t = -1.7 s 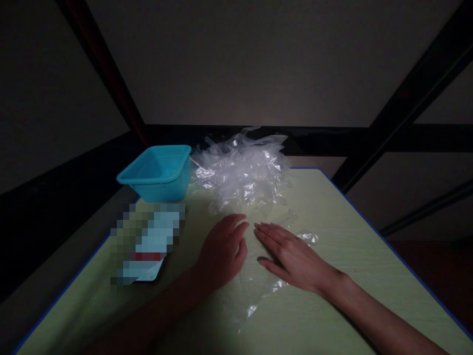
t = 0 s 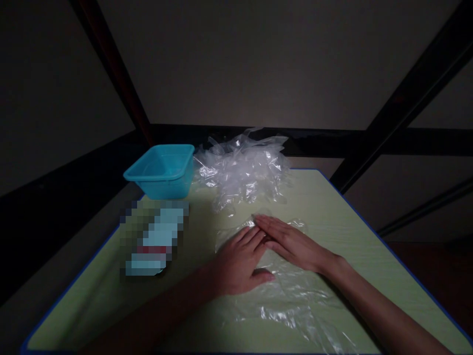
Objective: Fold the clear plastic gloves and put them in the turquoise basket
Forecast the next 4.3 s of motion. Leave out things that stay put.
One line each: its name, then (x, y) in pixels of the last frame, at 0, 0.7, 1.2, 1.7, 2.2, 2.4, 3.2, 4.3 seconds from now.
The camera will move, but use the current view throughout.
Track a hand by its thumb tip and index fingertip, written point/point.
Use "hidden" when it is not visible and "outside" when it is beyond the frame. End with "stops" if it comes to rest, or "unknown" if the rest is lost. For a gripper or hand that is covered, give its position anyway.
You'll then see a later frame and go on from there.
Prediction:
clear plastic glove: (279, 281) (276, 280) (271, 281) (269, 278) (274, 279) (272, 279) (268, 281) (261, 262)
left hand: (275, 278)/(273, 241) (237, 238)/(240, 216) (229, 239)/(232, 230) (231, 233)/(232, 234) (223, 236)/(231, 235) (222, 236)/(229, 239) (226, 232)/(223, 234) (220, 224)/(222, 213)
right hand: (264, 245)/(253, 222) (269, 233)/(264, 208) (258, 231)/(243, 223) (266, 218)/(262, 224) (276, 238)/(278, 248) (280, 241)/(281, 253) (264, 280)/(247, 235) (275, 246)/(261, 223)

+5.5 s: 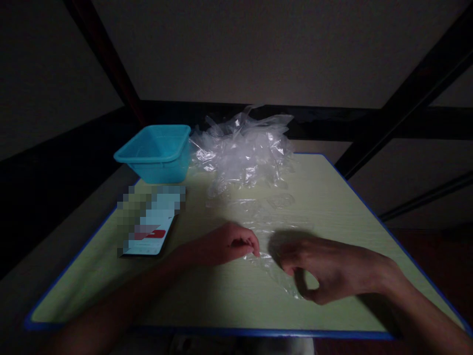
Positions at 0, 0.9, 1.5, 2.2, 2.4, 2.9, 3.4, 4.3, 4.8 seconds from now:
left hand: (252, 251)/(259, 259) (252, 250)/(258, 257) (254, 251)/(254, 255) (250, 252)/(255, 255) (252, 248)/(256, 255) (254, 260)/(265, 266) (264, 289)/(280, 253) (255, 251)/(262, 226) (240, 224)/(246, 211)
right hand: (305, 288)/(296, 290) (277, 239)/(278, 237) (272, 232)/(272, 221) (277, 225)/(274, 217) (279, 221)/(278, 212) (277, 228)/(274, 218) (276, 223)/(273, 216) (288, 215)/(286, 217) (281, 242)/(291, 248)

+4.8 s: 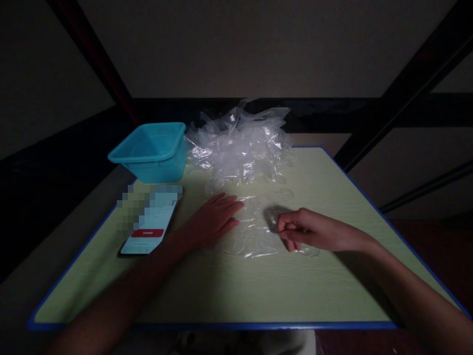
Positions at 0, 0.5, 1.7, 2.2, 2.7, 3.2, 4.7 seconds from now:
clear plastic glove: (257, 224) (257, 226) (256, 229) (262, 258) (265, 269) (265, 272) (275, 286)
left hand: (238, 221)/(244, 207) (241, 221)/(244, 211) (228, 228)/(238, 203) (236, 270)/(235, 224) (228, 330)/(236, 259) outside/(252, 270) (238, 282)/(251, 274)
right hand: (279, 237)/(289, 243) (281, 217)/(296, 228) (251, 282)/(261, 275) outside/(262, 274) (297, 329)/(271, 293) outside/(278, 295) (321, 304)/(296, 274)

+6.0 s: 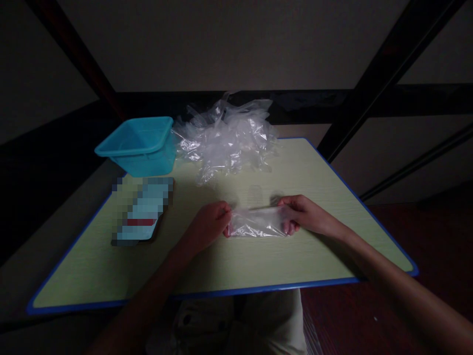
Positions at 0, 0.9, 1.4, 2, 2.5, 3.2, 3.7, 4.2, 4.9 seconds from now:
left hand: (229, 216)/(230, 224) (228, 216)/(228, 203) (232, 229)/(229, 203) (231, 228)/(226, 201) (247, 230)/(245, 213) (257, 234)/(249, 212) (258, 239)/(248, 212) (262, 256)/(254, 218) (269, 282)/(256, 233)
right hand: (273, 211)/(281, 219) (288, 229)/(285, 208) (286, 224)/(282, 211) (292, 225)/(285, 215) (270, 218)/(264, 202) unknown

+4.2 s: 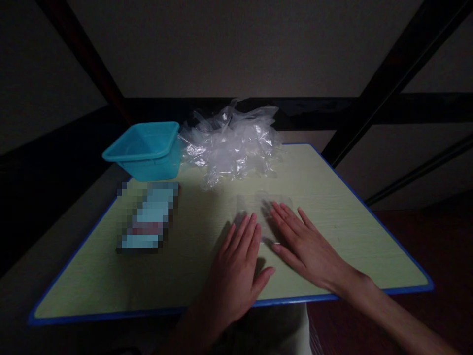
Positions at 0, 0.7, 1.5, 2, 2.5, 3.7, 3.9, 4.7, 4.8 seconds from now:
clear plastic glove: (265, 218) (264, 219) (264, 218) (264, 219) (263, 220) (264, 219) (265, 218) (270, 252) (271, 266)
left hand: (271, 266)/(261, 226) (278, 294)/(263, 241) unknown
right hand: (271, 245)/(266, 211) (274, 297)/(268, 246) (278, 296)/(270, 249) (300, 254)/(285, 240) (299, 243)/(285, 237) (299, 240)/(287, 239) (296, 238)/(286, 234) (327, 271)/(307, 271) (335, 280)/(316, 281)

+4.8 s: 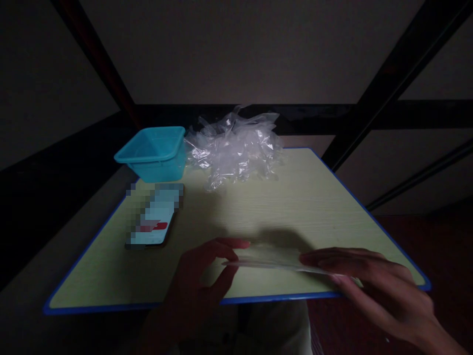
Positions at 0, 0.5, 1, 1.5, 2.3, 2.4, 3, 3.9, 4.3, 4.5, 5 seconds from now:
clear plastic glove: (272, 260) (265, 258) (256, 247) (265, 238) (257, 248) (258, 248) (255, 245) (255, 235) (255, 232) (255, 233) (253, 225)
left hand: (231, 261)/(235, 268) (236, 225)/(229, 229) (226, 221)/(216, 210) (216, 223)/(210, 213) (232, 249)/(240, 242) (246, 266)/(258, 258) (266, 297)/(272, 285) (243, 280)/(246, 254) (229, 255)/(240, 262) (229, 252)/(239, 258) (229, 236)/(233, 231)
right hand: (331, 273)/(313, 273) (288, 223)/(290, 232) (274, 214)/(274, 208) (280, 207)/(284, 204) (302, 247)/(288, 245) (302, 248)/(287, 246) (293, 250)/(271, 244) (286, 257)/(265, 247) (285, 251)/(273, 250) (282, 244)/(277, 251) (269, 216)/(275, 227)

